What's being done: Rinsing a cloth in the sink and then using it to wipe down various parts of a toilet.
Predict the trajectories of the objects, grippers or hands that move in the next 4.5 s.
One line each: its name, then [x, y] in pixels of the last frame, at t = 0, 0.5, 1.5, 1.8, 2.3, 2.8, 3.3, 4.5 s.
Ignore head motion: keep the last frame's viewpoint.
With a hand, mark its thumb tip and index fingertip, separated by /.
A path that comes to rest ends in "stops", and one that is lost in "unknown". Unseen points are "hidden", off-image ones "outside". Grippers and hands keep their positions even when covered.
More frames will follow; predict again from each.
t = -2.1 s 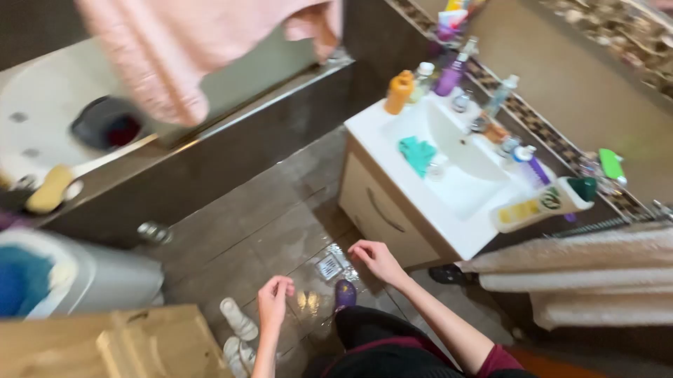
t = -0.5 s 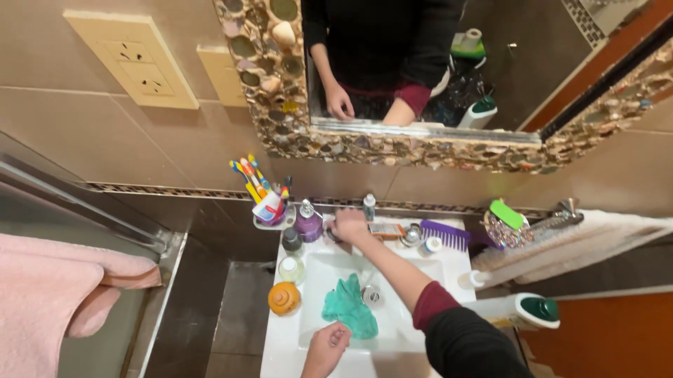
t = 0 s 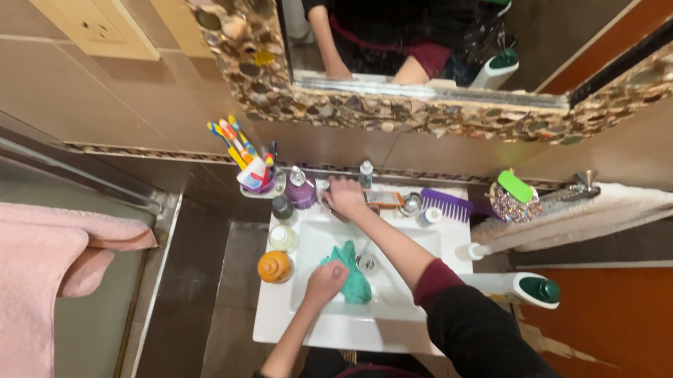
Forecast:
teal cleaning cloth: [350, 274] [350, 274] [350, 274] [350, 274] [346, 280] [346, 279] [348, 282] [365, 279]
round white drain strainer: [367, 264] [367, 264] [367, 264] [367, 264] [367, 264] [366, 271] [430, 252] [449, 238]
left hand: [347, 271]/[341, 273] [342, 272]/[340, 276] [353, 283]/[351, 285] [338, 275]/[338, 269] [336, 282]/[335, 278] [335, 300]/[331, 296] [354, 274]/[352, 267] [345, 269]/[350, 263]
right hand: [329, 198]/[328, 186] [361, 229]/[349, 223] [458, 286]/[473, 275] [465, 318]/[471, 310] [355, 295]/[357, 275] [361, 280]/[371, 267] [431, 250]/[433, 254] [387, 272]/[385, 264]

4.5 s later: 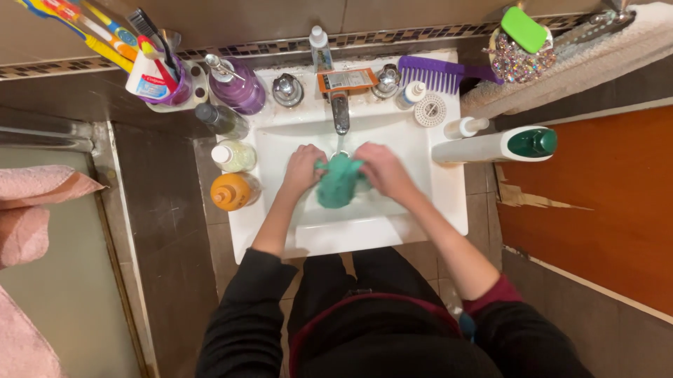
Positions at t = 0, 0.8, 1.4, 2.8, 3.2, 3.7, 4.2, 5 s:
teal cleaning cloth: [339, 181] [358, 174] [363, 173] [356, 158] [336, 165] [335, 179] stops
left hand: [318, 172]/[322, 165] [328, 167]/[328, 168] [353, 204]/[356, 189] [293, 183]/[293, 173] [288, 183]/[287, 172] [330, 179]/[331, 168] [320, 167]/[320, 162] [326, 181]/[321, 181]
right hand: [361, 170]/[358, 162] [371, 178]/[369, 161] [378, 186]/[362, 171] [452, 101]/[456, 96] [428, 146]/[422, 134] [344, 173]/[342, 163] [360, 167]/[359, 159] [337, 147]/[336, 152]

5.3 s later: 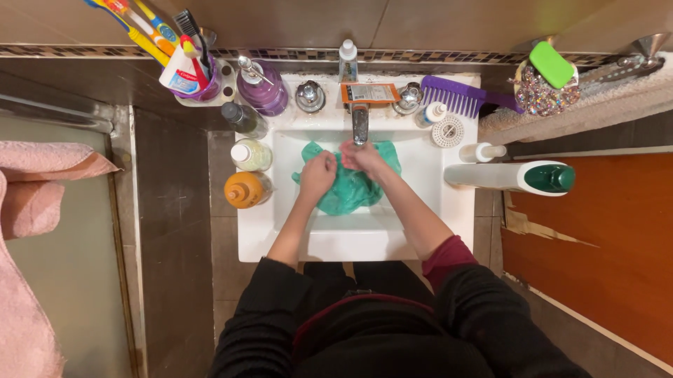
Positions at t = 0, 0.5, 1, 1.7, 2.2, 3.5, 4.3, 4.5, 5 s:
teal cleaning cloth: [349, 181] [351, 183] [376, 156] [354, 172] [369, 157] [365, 163] [357, 171] [363, 181] [359, 167]
left hand: [333, 162]/[333, 160] [331, 194]/[332, 182] [343, 168]/[341, 163] [336, 186]/[338, 183] [336, 175]/[329, 171] [338, 164]/[331, 166] [365, 196]/[362, 192] [338, 198]/[343, 155] [359, 165]/[360, 152]
right hand: [342, 145]/[344, 145] [371, 179]/[367, 175] [410, 159]/[419, 156] [365, 175]/[365, 171] [404, 152]/[411, 145] [397, 154]/[402, 152] [367, 199]/[358, 190] [382, 186]/[363, 181] [398, 236]/[391, 175]

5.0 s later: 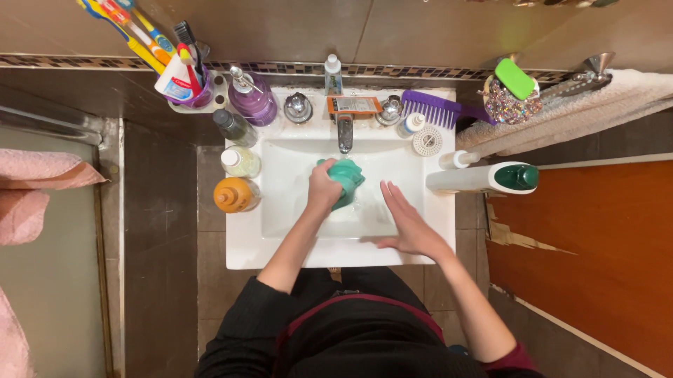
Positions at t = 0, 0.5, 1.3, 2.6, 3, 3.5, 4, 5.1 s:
teal cleaning cloth: [344, 180] [354, 195] [354, 195] [364, 184] [364, 223] [347, 185] [341, 164] [344, 165]
left hand: [344, 178]/[345, 166] [328, 212]/[331, 167] [346, 200]/[348, 189] [365, 218]/[353, 187] [345, 209]/[357, 195] [339, 184]/[340, 181] [333, 164]/[335, 156] [337, 171]/[337, 154]
right hand: [383, 246]/[374, 187] [346, 197]/[342, 190] [357, 200]/[362, 198] [351, 188]/[347, 188] [339, 225]/[343, 221] [347, 192]/[354, 187] [335, 173]/[343, 161] [340, 176]/[341, 158]

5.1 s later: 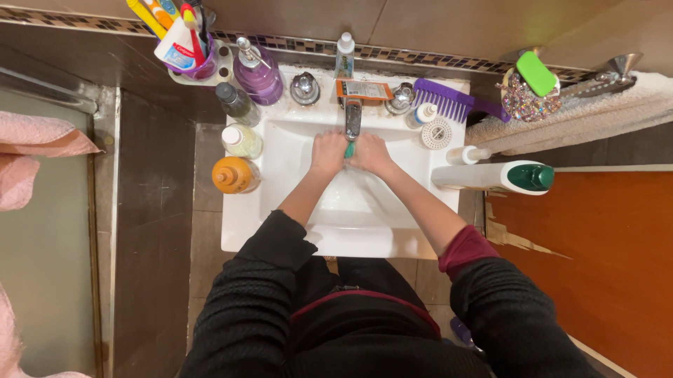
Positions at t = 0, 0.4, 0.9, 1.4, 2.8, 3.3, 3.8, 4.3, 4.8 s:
teal cleaning cloth: [349, 150] [348, 155] [355, 168] [365, 177] [354, 187] [376, 186] [392, 172] [382, 159] [368, 151]
chrome faucet knob: [304, 88] [304, 88] [304, 88] [304, 88] [304, 88] [307, 79] [303, 77] [295, 78] [297, 81]
left hand: [341, 156]/[343, 138] [342, 162]/[342, 152] [362, 177]/[346, 157] [352, 172]/[351, 149] [343, 185]/[352, 165] [308, 84]/[293, 63] [307, 73]/[298, 67] [300, 74]/[296, 73] [302, 74]/[300, 71]
right hand: [344, 161]/[347, 143] [343, 168]/[351, 156] [356, 170]/[343, 164] [353, 187]/[351, 168] [347, 198]/[346, 187] [378, 195]/[372, 175] [418, 179]/[390, 164] [415, 156]/[380, 150] [395, 145]/[365, 142]

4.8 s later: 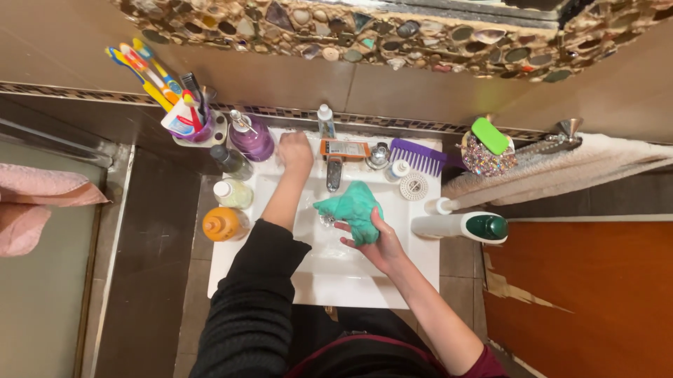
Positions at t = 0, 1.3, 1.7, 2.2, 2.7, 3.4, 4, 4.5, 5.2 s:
teal cleaning cloth: [352, 210] [348, 203] [349, 202] [439, 283] outside outside outside outside outside
left hand: [299, 141]/[298, 138] [301, 138]/[300, 138] [325, 165]/[316, 154] [448, 288]/[454, 267] outside outside outside outside outside
right hand: [376, 205]/[350, 201] [370, 199]/[342, 198] [371, 206]/[351, 198] [437, 304]/[428, 279] outside outside outside outside outside

